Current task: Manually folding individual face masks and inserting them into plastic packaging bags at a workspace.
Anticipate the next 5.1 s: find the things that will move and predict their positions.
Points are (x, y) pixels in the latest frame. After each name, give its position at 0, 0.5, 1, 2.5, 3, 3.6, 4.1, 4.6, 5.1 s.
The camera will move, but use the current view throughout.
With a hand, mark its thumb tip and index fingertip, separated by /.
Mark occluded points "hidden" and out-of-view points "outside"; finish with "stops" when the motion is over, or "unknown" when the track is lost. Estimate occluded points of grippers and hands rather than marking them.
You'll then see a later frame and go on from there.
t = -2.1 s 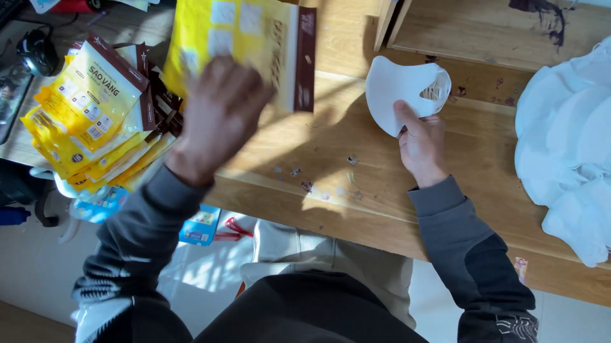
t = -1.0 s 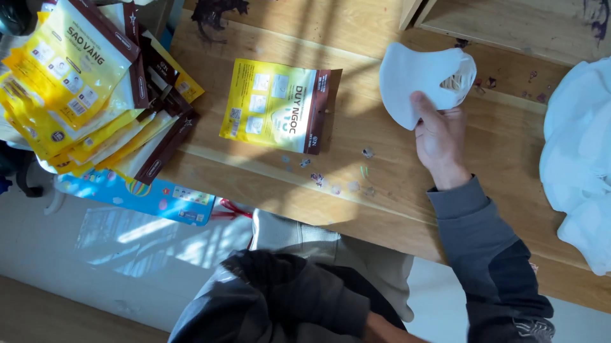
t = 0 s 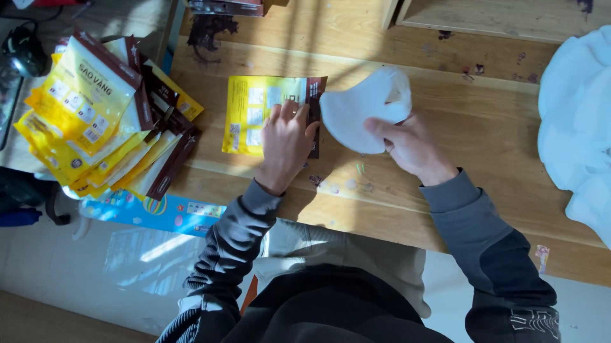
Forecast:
yellow Duy Ngoc packaging bag: (273, 114) (300, 119) (300, 110) (304, 107) (307, 102) (310, 95) (314, 92) (311, 85) (310, 85)
bunch of folded white face masks: (366, 111) (357, 115) (352, 122) (358, 113) (364, 117) (366, 126) (371, 127) (370, 123) (368, 123)
left hand: (318, 127)/(307, 109) (333, 132)/(329, 134) (308, 119)/(309, 96) (329, 117)/(336, 96) (336, 100)/(345, 76) (343, 103)/(353, 85) (358, 111)/(366, 98) stops
right hand: (373, 125)/(373, 110) (359, 122)/(354, 111) (353, 130)/(349, 122) (354, 123)/(359, 137) (354, 124)/(367, 146) (344, 123)/(359, 149) (352, 124)/(357, 139) (348, 124)/(343, 124) (356, 115)/(344, 121)

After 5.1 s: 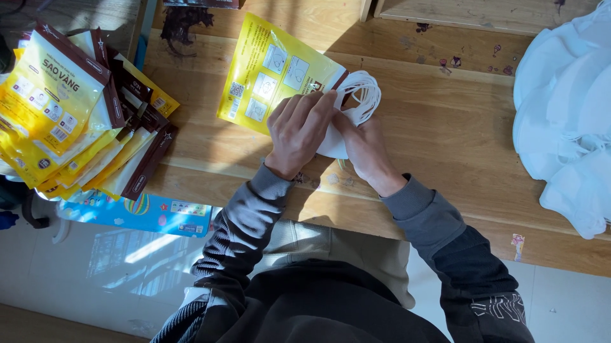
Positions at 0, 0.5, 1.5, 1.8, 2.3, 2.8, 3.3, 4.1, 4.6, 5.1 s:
yellow Duy Ngoc packaging bag: (282, 76) (288, 78) (304, 65) (318, 75) (290, 62) (313, 64) (323, 68) (326, 72) (328, 78) (332, 84)
bunch of folded white face masks: (345, 115) (347, 116) (356, 113) (365, 114) (345, 104) (354, 106) (358, 112) hidden hidden hidden
left hand: (334, 103)/(337, 91) (334, 104)/(340, 94) (296, 100)/(259, 82) (328, 102)/(310, 86) (300, 94)/(277, 78) (327, 102)/(301, 84) (333, 109)/(304, 86) (338, 107)/(319, 88) (336, 112)/(315, 91) (347, 120)/(306, 75)
right hand: (332, 107)/(321, 114) (335, 103)/(322, 113) (357, 91)/(347, 100) (355, 90)/(349, 88) (351, 101)/(345, 108) (354, 102)/(346, 106) (351, 103)/(343, 102) (340, 108)/(338, 104) (369, 98)/(394, 78) (371, 100)/(387, 91)

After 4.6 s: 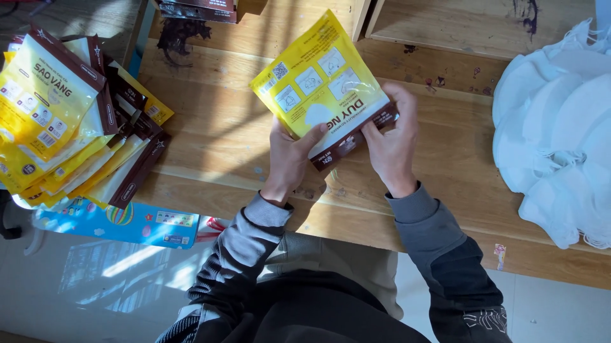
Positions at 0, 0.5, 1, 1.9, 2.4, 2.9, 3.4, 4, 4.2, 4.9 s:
yellow Duy Ngoc packaging bag: (325, 91) (328, 96) (325, 90) (326, 88) (321, 81) (319, 83) (319, 81) (318, 85) (317, 85) (305, 106)
left hand: (333, 123)/(312, 102) (342, 131)/(303, 87) (338, 135)/(284, 81) (341, 138)/(285, 78) (332, 134)/(286, 80) (331, 129)/(279, 78) (333, 128)/(284, 81) (335, 130)/(288, 83) (330, 129)/(285, 85) (311, 133)/(311, 122)
right hand: (363, 111)/(387, 92) (364, 112)/(379, 105) (373, 114)/(378, 110) (355, 110)/(357, 116) (356, 111)/(350, 109) (338, 114)/(338, 112) (338, 115)/(337, 111) (329, 114)/(329, 115) (328, 111)/(329, 114) (331, 140)/(330, 138)

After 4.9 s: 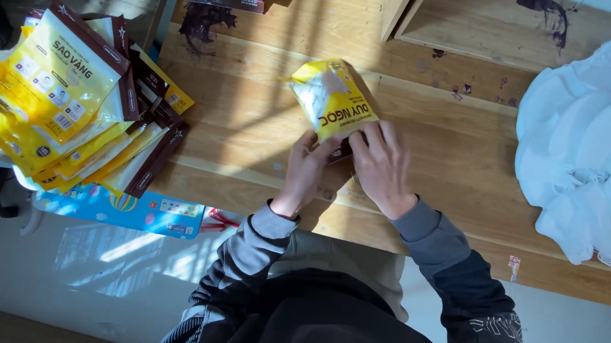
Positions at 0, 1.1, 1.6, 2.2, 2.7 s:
yellow Duy Ngoc packaging bag: (336, 107) (325, 95) outside outside outside
left hand: (343, 135)/(341, 123) (316, 139)/(315, 108) (267, 154)/(263, 130) (277, 179)/(279, 168) (276, 181)/(279, 171)
right hand: (357, 143)/(358, 141) (372, 101)/(361, 105) outside outside outside

